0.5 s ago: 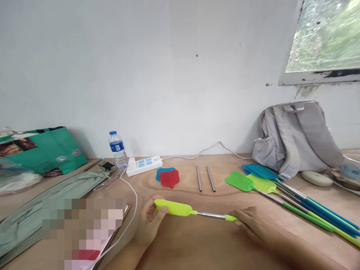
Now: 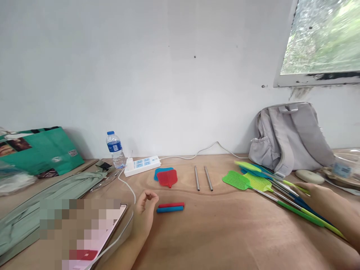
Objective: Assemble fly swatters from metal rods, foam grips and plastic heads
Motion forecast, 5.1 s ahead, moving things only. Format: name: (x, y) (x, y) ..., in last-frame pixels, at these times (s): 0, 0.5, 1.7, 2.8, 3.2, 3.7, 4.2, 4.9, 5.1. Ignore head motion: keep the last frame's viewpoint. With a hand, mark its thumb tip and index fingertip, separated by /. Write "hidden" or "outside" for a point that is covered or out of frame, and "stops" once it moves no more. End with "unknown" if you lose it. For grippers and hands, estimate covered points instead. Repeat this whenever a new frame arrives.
lime green fly swatter: (229, 186) (263, 169) stops
blue foam grip: (170, 209) (170, 209) (178, 221) (208, 216) (219, 218) (218, 220) (215, 222) (226, 212) (225, 207)
telescopic metal rod: (209, 178) (209, 178) (223, 175) (242, 208) (244, 210) (240, 211) (232, 212) (242, 201) (242, 201)
left hand: (157, 195)/(155, 199) (160, 199)/(160, 201) (179, 223)/(184, 223) (210, 217)/(214, 213) (222, 219)/(225, 215) (221, 222)/(224, 216) (217, 224)/(221, 218) (195, 189)/(197, 182) (163, 177)/(163, 172)

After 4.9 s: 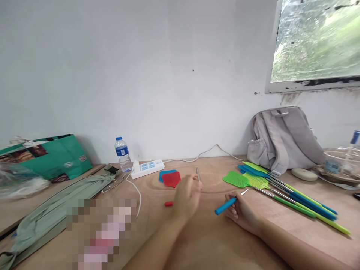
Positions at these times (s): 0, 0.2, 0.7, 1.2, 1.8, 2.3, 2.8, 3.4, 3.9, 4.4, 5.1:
blue plastic swatter head: (165, 173) (165, 173) (165, 173) (168, 178) (159, 173) (157, 167) (202, 180) (190, 179) (191, 180) (190, 178) (196, 179)
red plastic swatter head: (171, 179) (171, 179) (178, 180) (184, 176) stops
blue foam grip: (226, 206) (225, 201) (226, 198) (225, 197) (225, 198) (227, 199) (233, 212) (246, 226) (246, 228) (252, 228) (259, 230)
telescopic metal rod: (240, 196) (240, 195) (240, 196) (240, 195) (240, 196) (241, 194) (235, 188) (217, 195) (216, 199) (218, 199) (223, 200)
left hand: (198, 185)/(199, 179) (168, 178)/(167, 173) (167, 181)/(171, 181) (172, 184)/(165, 179) (163, 181)/(161, 180) (157, 174)/(158, 175) (202, 187)/(201, 193) (199, 183)/(197, 185) (200, 183)/(198, 185) (201, 184)/(200, 188) (210, 189)/(209, 195)
right hand: (227, 194)/(232, 205) (227, 193)/(233, 202) (227, 192)/(233, 201) (228, 193)/(233, 201) (228, 193)/(233, 201) (227, 194)/(233, 199) (226, 197)/(230, 200) (225, 216)/(230, 211) (224, 219)/(229, 213) (227, 220)/(232, 214) (227, 214)/(235, 211)

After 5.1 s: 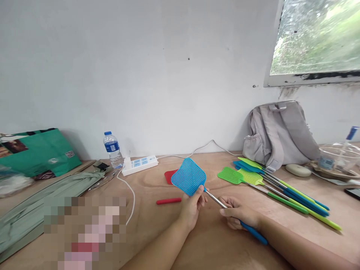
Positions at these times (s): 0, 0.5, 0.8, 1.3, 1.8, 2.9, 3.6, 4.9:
blue plastic swatter head: (188, 177) (192, 179) (192, 170) (187, 185) (208, 195) (231, 165) stops
blue foam grip: (253, 232) (257, 234) (250, 230) (231, 200) (237, 198) (276, 182) stops
red foam grip: (169, 201) (169, 201) (169, 201) (169, 201) (169, 201) (169, 201) (190, 191) (191, 195)
telescopic metal rod: (216, 200) (222, 205) (220, 199) (216, 196) (228, 199) (256, 174) stops
telescopic metal rod: (194, 172) (194, 172) (194, 172) (194, 172) (194, 172) (194, 172) (189, 172) (204, 189)
left hand: (203, 187)/(202, 193) (210, 191)/(210, 196) (209, 184)/(207, 189) (186, 187)/(190, 171) (211, 201)/(208, 204) (168, 177)/(170, 174) (188, 197)/(191, 194) (195, 191)/(196, 201)
right hand: (221, 213)/(228, 209) (226, 221)/(232, 211) (224, 217)/(228, 208) (221, 205)/(228, 209) (224, 199)/(237, 205) (263, 179)/(264, 179) (196, 187)/(191, 184) (212, 194)/(216, 197)

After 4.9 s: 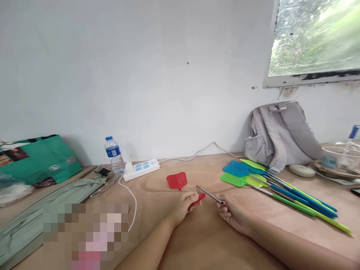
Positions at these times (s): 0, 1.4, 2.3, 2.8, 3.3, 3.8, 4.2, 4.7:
red foam grip: (196, 201) (202, 205) (215, 221) (220, 223) (206, 207) (202, 214) (210, 212) (213, 199)
telescopic metal rod: (210, 195) (232, 200) (246, 220) (247, 220) (227, 198) (227, 211) (239, 204) (243, 202)
left hand: (199, 196)/(200, 206) (201, 204)/(202, 207) (219, 224)/(224, 224) (224, 233)/(225, 234) (208, 214)/(212, 210) (207, 218)/(211, 209) (210, 212)/(213, 201) (183, 193)/(182, 191)
right hand: (215, 198)/(220, 201) (222, 194)/(218, 199) (222, 203)/(206, 212) (224, 207)/(216, 238) (217, 195)/(209, 206) (224, 204)/(213, 213) (213, 202)/(211, 209) (214, 201)/(214, 199)

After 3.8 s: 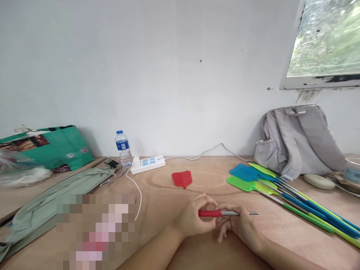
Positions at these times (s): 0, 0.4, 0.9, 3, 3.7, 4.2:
red foam grip: (210, 214) (217, 213) (219, 200) (223, 225) (226, 220) (230, 215)
telescopic metal rod: (235, 214) (248, 208) (251, 207) (197, 197) (199, 195) (200, 193)
left hand: (212, 219)/(217, 210) (216, 213)/(219, 202) (187, 191)/(186, 189) (185, 181)/(182, 179) (185, 181)/(183, 180) (186, 182)/(185, 181)
right hand: (230, 207)/(217, 214) (219, 203)/(216, 210) (219, 202)/(220, 200) (215, 220)/(213, 226) (218, 213)/(215, 220) (221, 208)/(218, 217)

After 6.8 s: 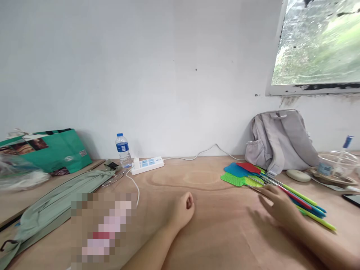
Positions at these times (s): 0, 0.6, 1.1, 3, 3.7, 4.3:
red plastic swatter head: (249, 167) (249, 167) (249, 167) (235, 168) (213, 205) (211, 212)
red foam grip: (299, 201) (299, 201) (299, 201) hidden (272, 213) (266, 205)
telescopic metal rod: (274, 181) (274, 181) (274, 181) (262, 177) (240, 211) (241, 209)
left hand: (193, 205)/(191, 205) (206, 217)/(203, 218) (207, 220)/(204, 221) (204, 216)/(204, 202) (207, 204)/(207, 209) (207, 207)/(209, 210)

